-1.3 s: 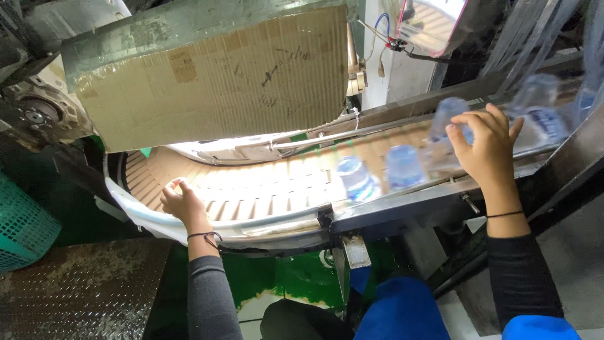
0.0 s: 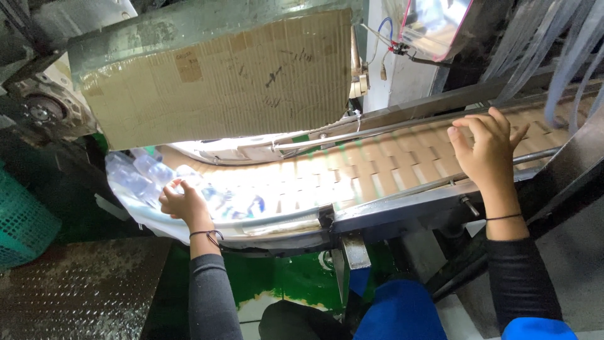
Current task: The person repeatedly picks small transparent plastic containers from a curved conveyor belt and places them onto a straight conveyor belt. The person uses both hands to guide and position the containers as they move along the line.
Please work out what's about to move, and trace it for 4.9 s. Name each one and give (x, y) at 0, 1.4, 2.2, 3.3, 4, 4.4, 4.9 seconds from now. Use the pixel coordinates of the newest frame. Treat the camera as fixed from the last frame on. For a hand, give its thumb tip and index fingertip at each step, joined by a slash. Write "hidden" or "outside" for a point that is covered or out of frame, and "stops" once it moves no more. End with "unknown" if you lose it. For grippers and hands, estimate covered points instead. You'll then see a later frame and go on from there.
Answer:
right hand: (452, 133)/(456, 129) (464, 128)/(467, 125) (442, 140)/(454, 126) (442, 136)/(450, 130) (453, 127)/(456, 130) stops

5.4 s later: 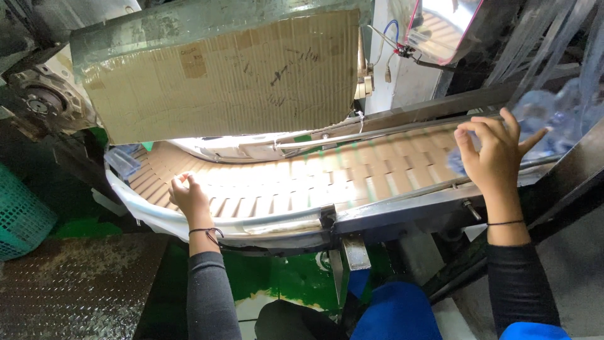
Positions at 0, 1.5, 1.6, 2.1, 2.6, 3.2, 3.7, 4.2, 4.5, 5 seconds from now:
left hand: (189, 177)/(188, 177) (183, 181)/(183, 181) (183, 180)/(182, 181) (182, 179)/(182, 181) (182, 178)/(181, 180) (183, 178)/(182, 180) (183, 179)/(181, 180) (175, 177)/(161, 182) (172, 177)/(166, 176) (179, 179)/(170, 180)
right hand: (457, 130)/(460, 133) (456, 133)/(461, 132) (457, 134)/(461, 132) (469, 125)/(469, 132) (464, 129)/(465, 133) (461, 130)/(464, 134) (462, 129)/(463, 134) (461, 130)/(464, 134) (455, 128)/(456, 129) (298, 210)/(296, 180)

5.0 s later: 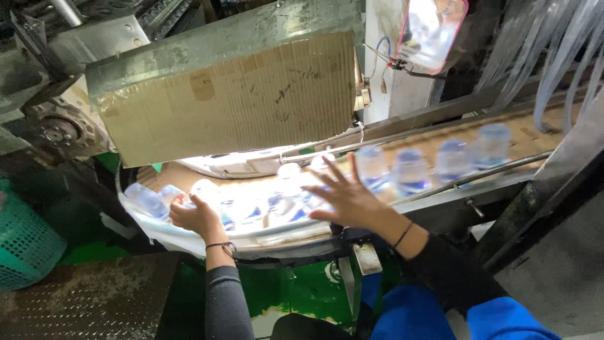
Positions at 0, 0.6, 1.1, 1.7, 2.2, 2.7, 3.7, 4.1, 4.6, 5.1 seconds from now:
small transparent plastic cup with blue lid: hidden hidden hidden hidden hidden hidden hidden (426, 137) (441, 100) (395, 155)
left hand: (191, 197)/(182, 198) (191, 194)/(183, 197) (195, 194)/(188, 198) (192, 192)/(174, 197) (151, 221)/(148, 225) (256, 198)/(257, 222) (190, 189)/(186, 188) (192, 199)/(182, 203) (195, 198)/(190, 200) (207, 194)/(200, 196)
right hand: (307, 219)/(303, 190) (385, 175)/(382, 166) (407, 161)/(400, 147) (364, 175)/(372, 161) (368, 178)/(374, 165) (367, 182)/(370, 163) (384, 152)/(384, 144) (388, 141)/(392, 143) (444, 93)/(455, 68) (393, 149)/(397, 134)

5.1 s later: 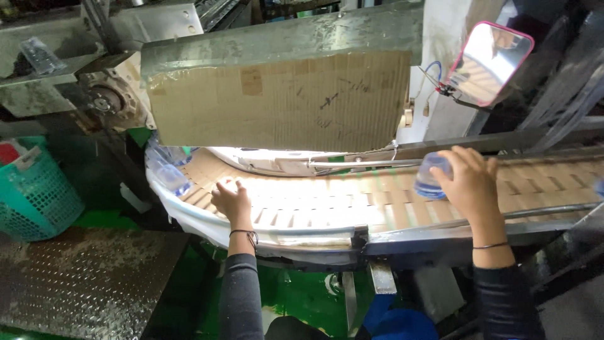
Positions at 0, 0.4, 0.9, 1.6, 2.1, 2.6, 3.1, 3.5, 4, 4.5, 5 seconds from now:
small transparent plastic cup with blue lid: (433, 176) (546, 158) hidden hidden hidden hidden hidden hidden hidden hidden hidden
left hand: (236, 182)/(229, 183) (223, 173)/(207, 181) (216, 178)/(210, 184) (224, 180)/(218, 184) (231, 178)/(225, 179) (238, 182)/(235, 182) (234, 184)/(230, 185) (230, 185)/(222, 186) stops
right hand: (433, 169)/(440, 155) (426, 183)/(433, 166) (425, 176)/(433, 164) (409, 196)/(424, 174) (436, 173)/(441, 169) (418, 177)/(432, 170) (425, 178)/(430, 173) (425, 181)/(429, 175) (424, 177)/(430, 174) (437, 173)/(441, 167) (441, 171)/(442, 170)

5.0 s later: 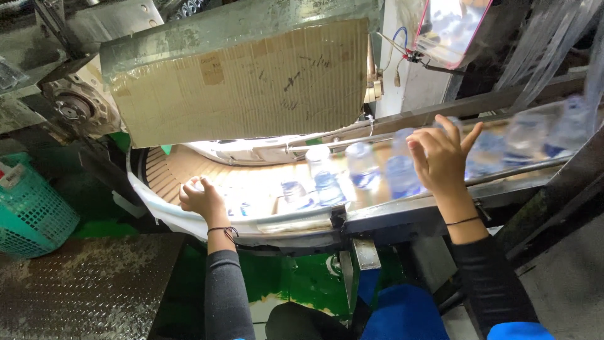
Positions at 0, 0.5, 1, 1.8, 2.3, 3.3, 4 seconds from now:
right hand: (408, 142)/(412, 140) (408, 140)/(412, 143) (405, 143)/(410, 143) (400, 145)/(407, 146) (399, 145)/(406, 145) (420, 137)/(424, 141) (418, 137)/(423, 139)

